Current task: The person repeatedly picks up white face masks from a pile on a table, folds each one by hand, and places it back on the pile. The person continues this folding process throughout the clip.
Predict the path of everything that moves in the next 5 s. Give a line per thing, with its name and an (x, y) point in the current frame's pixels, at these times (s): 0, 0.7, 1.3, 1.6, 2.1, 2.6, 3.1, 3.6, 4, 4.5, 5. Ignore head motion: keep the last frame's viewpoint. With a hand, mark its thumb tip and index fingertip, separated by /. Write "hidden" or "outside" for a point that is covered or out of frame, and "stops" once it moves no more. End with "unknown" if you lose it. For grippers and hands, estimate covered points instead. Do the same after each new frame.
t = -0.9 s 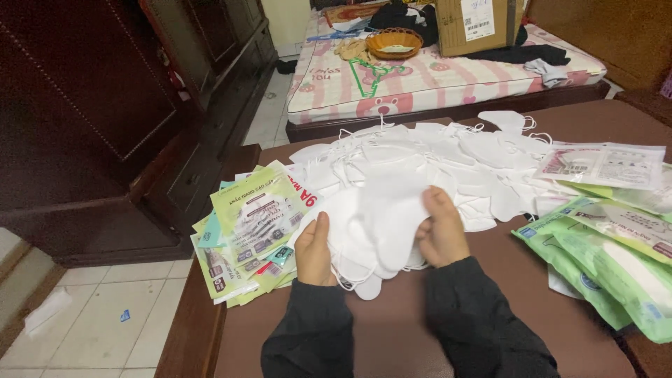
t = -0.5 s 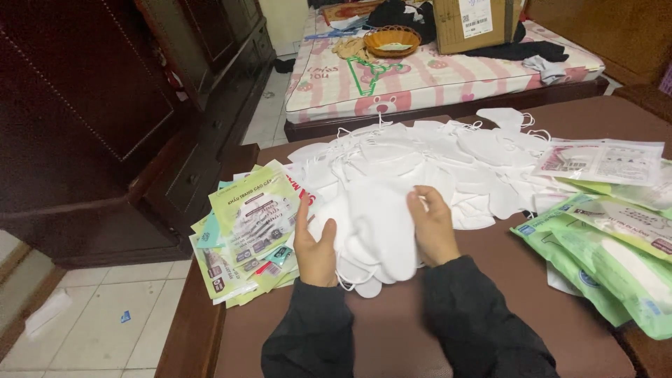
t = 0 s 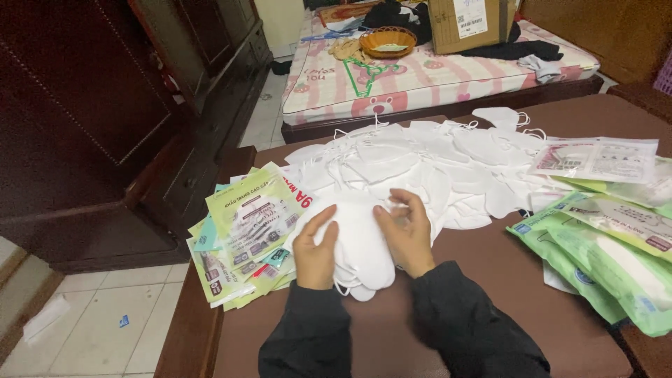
stack of white face masks: (338, 239) (279, 232) (295, 227) (320, 236) (334, 237) (336, 238) (280, 228) (280, 225) (322, 233) (324, 232) (267, 225)
white folded face mask: hidden (333, 233) (378, 192) (364, 200) (354, 211) (349, 212) (265, 208) (267, 207) hidden hidden hidden
white folded face mask: hidden hidden hidden hidden hidden hidden (347, 232) (366, 211) (345, 221) (329, 215) (252, 206)
left hand: (338, 226)/(331, 206) (264, 230)/(260, 219) (275, 228)/(271, 218) (303, 219)/(304, 213) (310, 219)/(322, 229) (320, 218)/(326, 227) (239, 230)/(247, 222) (245, 229)/(251, 223) (303, 223)/(306, 228) (310, 220)/(304, 223) (235, 235)/(237, 227)
right hand: (376, 209)/(391, 194) (353, 237)/(365, 212) (401, 202)/(402, 200) (387, 206)/(388, 195) (386, 207)/(383, 206) (380, 211)/(375, 208) (344, 242)/(361, 212) (375, 215)/(386, 201) (363, 222)/(376, 200) (365, 216)/(379, 198) (349, 244)/(360, 218)

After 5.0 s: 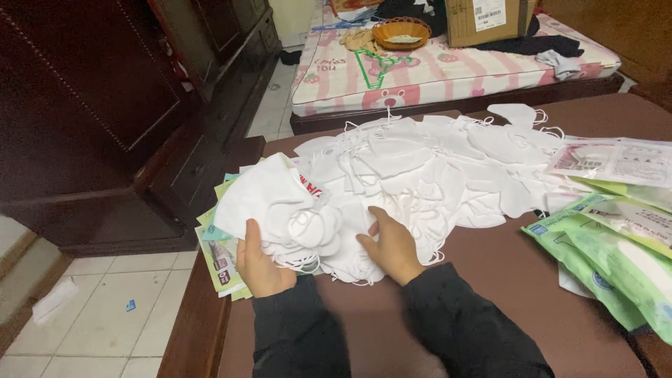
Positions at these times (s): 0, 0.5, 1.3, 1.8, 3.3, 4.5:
stack of white face masks: (279, 214) (307, 213) (276, 215) (310, 217) (282, 212) (290, 212)
white folded face mask: (265, 195) (296, 196) hidden hidden hidden hidden
white folded face mask: (355, 226) (362, 195) (267, 196) (303, 198) hidden hidden
white folded face mask: hidden hidden (353, 224) (367, 192) (267, 198) hidden
left hand: (248, 223)/(250, 216) (293, 220)/(291, 217) (251, 221)/(251, 218) (303, 212)/(294, 209) (251, 220)/(261, 202) (263, 215)/(269, 201)
right hand: (360, 236)/(371, 211) (388, 204)/(389, 209) (367, 226)/(373, 212) (395, 200)/(394, 200) (421, 192)/(424, 185) (362, 228)/(370, 217)

